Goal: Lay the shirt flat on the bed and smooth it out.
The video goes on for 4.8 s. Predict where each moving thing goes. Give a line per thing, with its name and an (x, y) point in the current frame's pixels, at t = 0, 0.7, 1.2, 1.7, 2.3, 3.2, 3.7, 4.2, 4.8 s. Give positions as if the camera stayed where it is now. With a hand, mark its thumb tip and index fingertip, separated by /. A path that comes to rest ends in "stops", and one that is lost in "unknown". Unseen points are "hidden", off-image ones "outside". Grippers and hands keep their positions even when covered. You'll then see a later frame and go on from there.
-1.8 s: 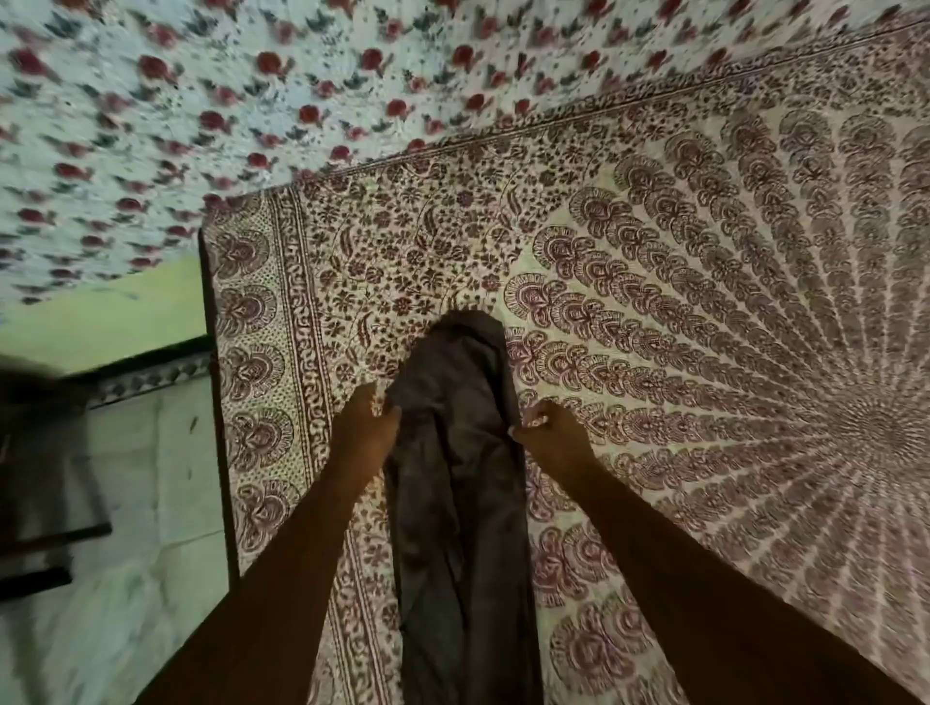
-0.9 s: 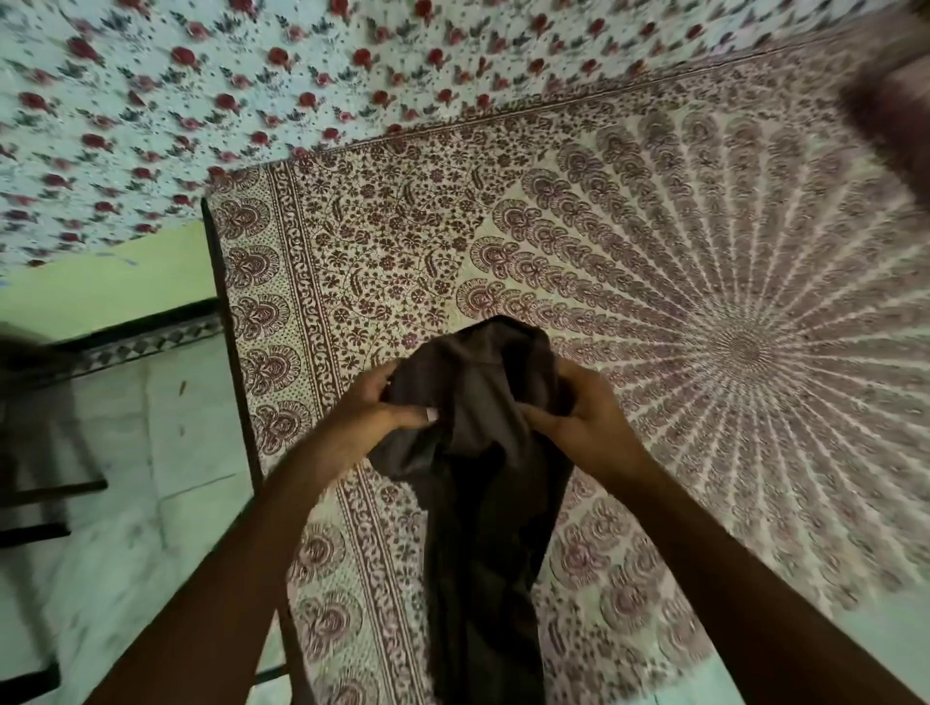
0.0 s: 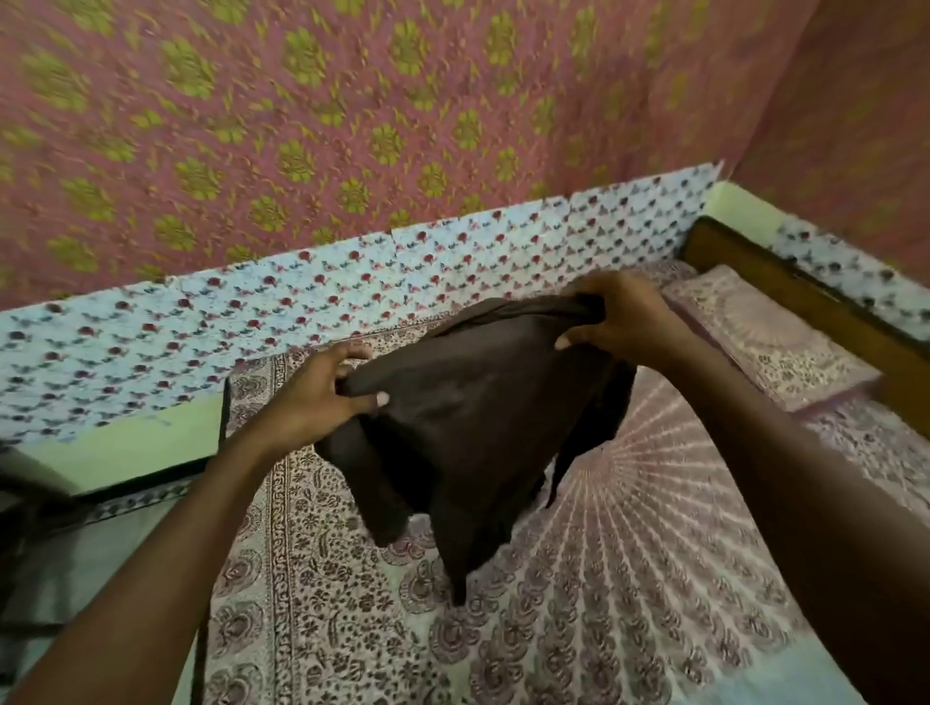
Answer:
dark brown long-sleeved shirt: (477, 414) (596, 368) (618, 390) (730, 392) (863, 461) (630, 439) (584, 436) (565, 451) (558, 446)
left hand: (386, 402)/(379, 368) (466, 342)/(458, 333) (481, 295)/(446, 312) (554, 311)/(550, 332) (621, 413)/(693, 411) (509, 393)/(503, 359) (479, 412)/(474, 369) (491, 413)/(475, 403) (505, 411)/(500, 395)
right hand: (557, 345)/(562, 310) (699, 232)/(726, 222) (745, 260)/(768, 254) (825, 273)/(854, 273) outside (683, 331)/(678, 328) (621, 349)/(617, 334) (575, 386)/(573, 369) (556, 395)/(547, 371)

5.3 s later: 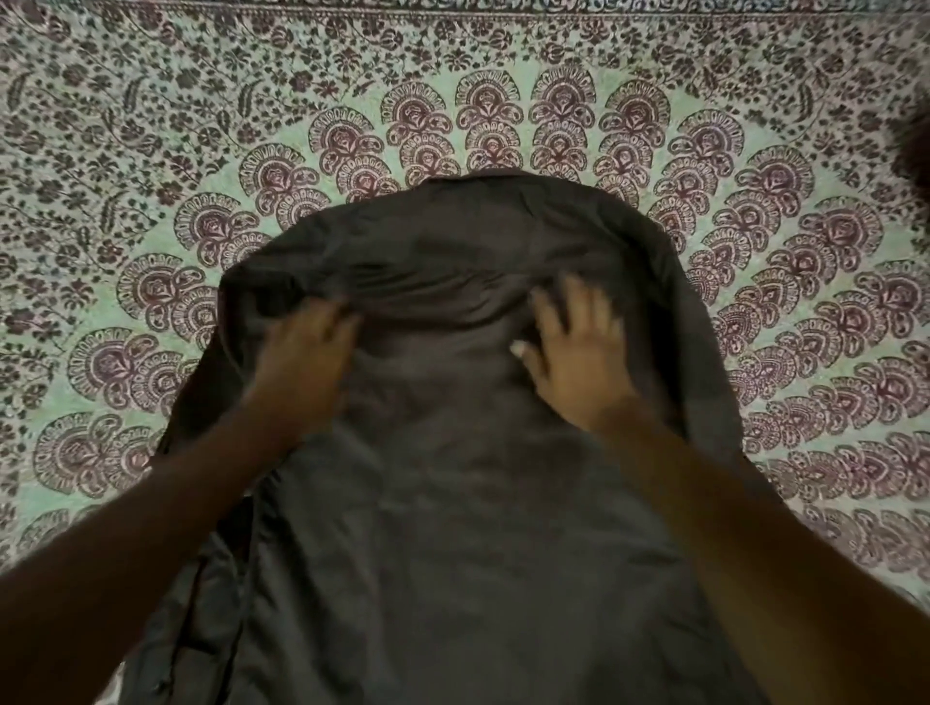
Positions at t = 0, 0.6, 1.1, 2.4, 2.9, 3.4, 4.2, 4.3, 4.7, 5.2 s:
dark brown long-sleeved shirt: (458, 487) (479, 488) (471, 484) (478, 527) (476, 538) (474, 554) (472, 520) stops
left hand: (346, 386)/(348, 325) (405, 537)/(384, 467) (434, 612)/(391, 536) outside outside outside outside outside outside/(585, 655) outside/(590, 589)
right hand: (521, 345)/(542, 302) (517, 508)/(516, 454) (483, 607)/(487, 548) outside outside outside outside outside outside/(640, 648) (616, 581)/(609, 519)

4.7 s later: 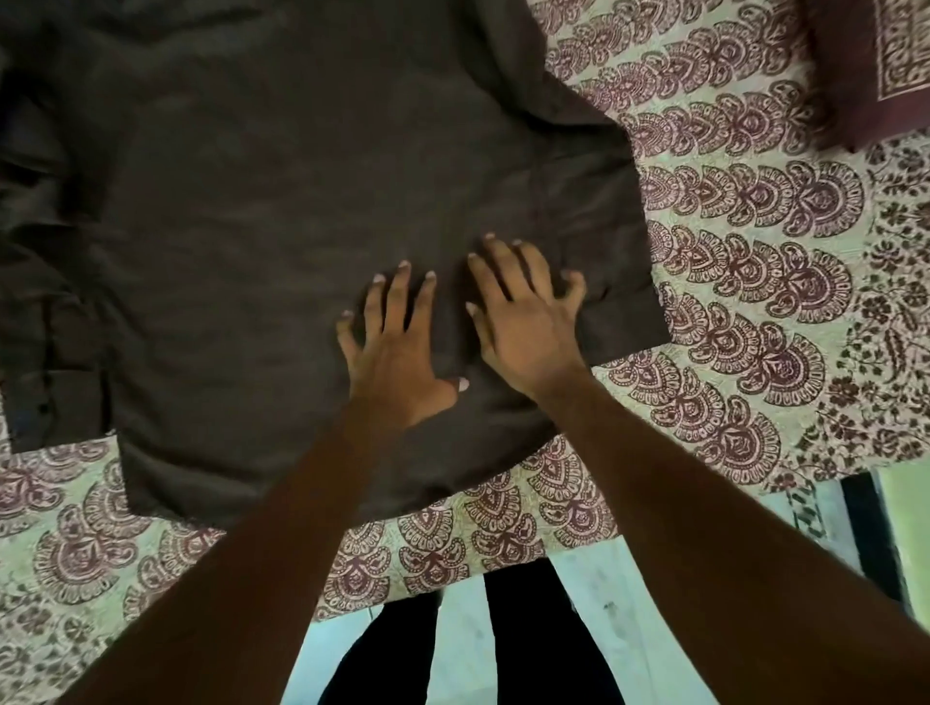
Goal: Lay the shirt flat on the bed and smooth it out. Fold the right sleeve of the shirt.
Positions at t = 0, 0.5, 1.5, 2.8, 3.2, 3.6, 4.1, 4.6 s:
dark brown long-sleeved shirt: (320, 233) (320, 233) (320, 233) (389, 132) (449, 40) outside outside outside
left hand: (469, 383)/(427, 273) (474, 345)/(419, 215) (489, 437)/(459, 355) outside outside outside outside outside
right hand: (476, 307)/(483, 266) (452, 216)/(439, 170) (537, 397)/(540, 337) (904, 27)/(857, 54) outside outside outside outside

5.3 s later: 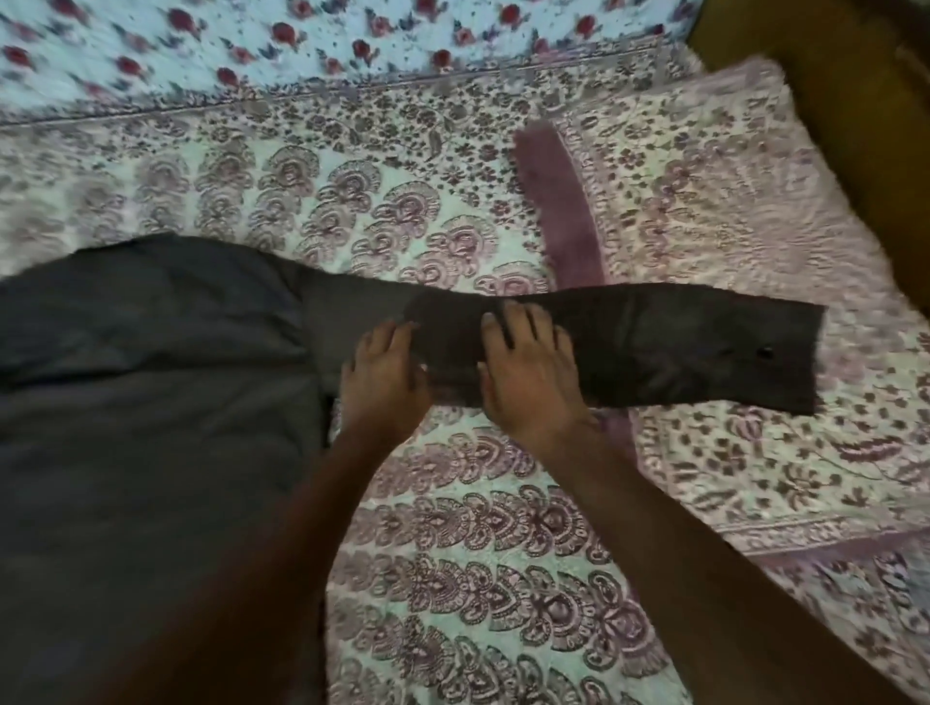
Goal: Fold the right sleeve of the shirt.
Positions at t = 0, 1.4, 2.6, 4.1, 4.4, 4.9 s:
dark brown long-sleeved shirt: (160, 472) (98, 581) stops
left hand: (420, 370)/(408, 321) (451, 394)/(420, 328) (264, 553)/(251, 506) outside outside outside
right hand: (490, 372)/(495, 318) (560, 379)/(556, 326) (294, 517)/(290, 436) outside outside outside

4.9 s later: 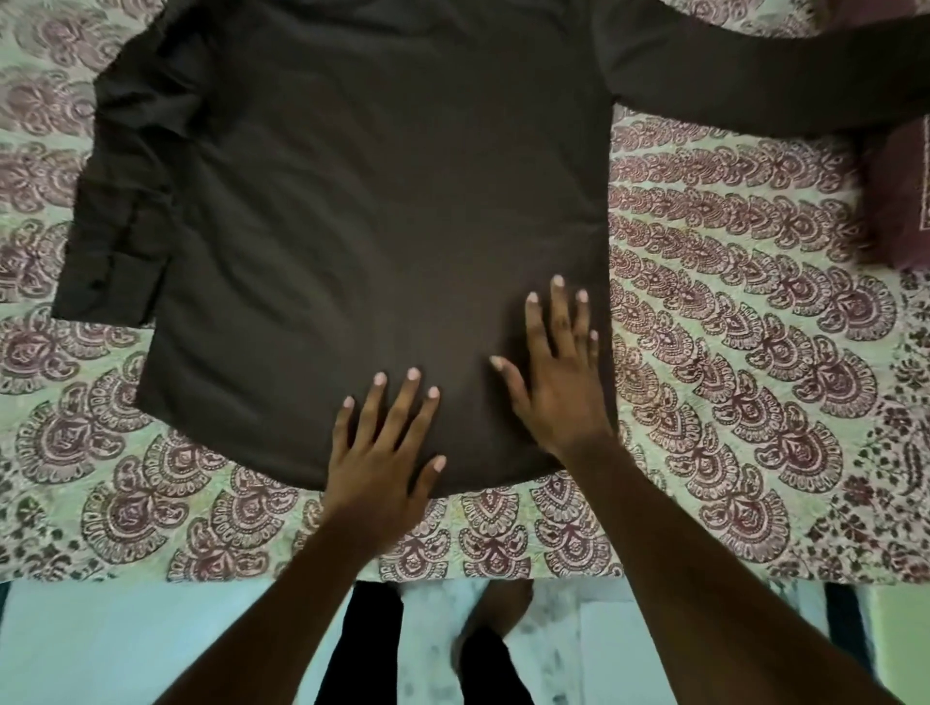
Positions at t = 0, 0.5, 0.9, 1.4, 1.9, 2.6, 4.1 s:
dark brown long-sleeved shirt: (392, 218) (392, 218) (392, 218) (392, 218) (392, 218) (392, 218) (412, 133)
left hand: (434, 455)/(425, 391) (289, 423)/(282, 362) (210, 349)/(218, 297) (154, 308)/(169, 274) (170, 195)/(158, 167) (226, 113)/(229, 45) outside
right hand: (500, 359)/(535, 300) (447, 375)/(490, 321) (261, 445)/(236, 401) (221, 372)/(200, 331) (225, 267)/(221, 214) (290, 99)/(306, 70) (319, 42)/(334, 13)

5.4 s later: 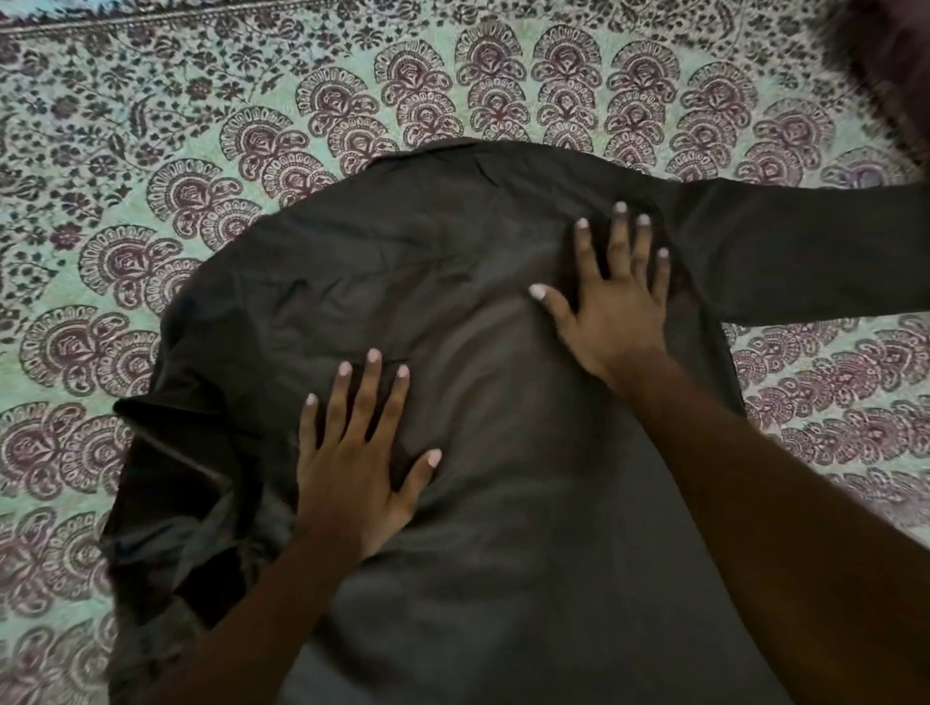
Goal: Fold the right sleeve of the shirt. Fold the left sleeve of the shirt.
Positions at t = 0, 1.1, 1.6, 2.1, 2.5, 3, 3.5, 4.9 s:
dark brown long-sleeved shirt: (480, 501) (517, 519) (515, 580) (517, 632) (517, 632) (517, 632) (517, 632) (508, 585)
left hand: (431, 450)/(397, 374) (463, 671)/(427, 594) outside outside outside outside outside (91, 684)/(84, 672)
right hand: (537, 284)/(581, 226) (605, 533)/(656, 464) outside/(724, 649) outside outside outside outside (269, 639)/(279, 589)

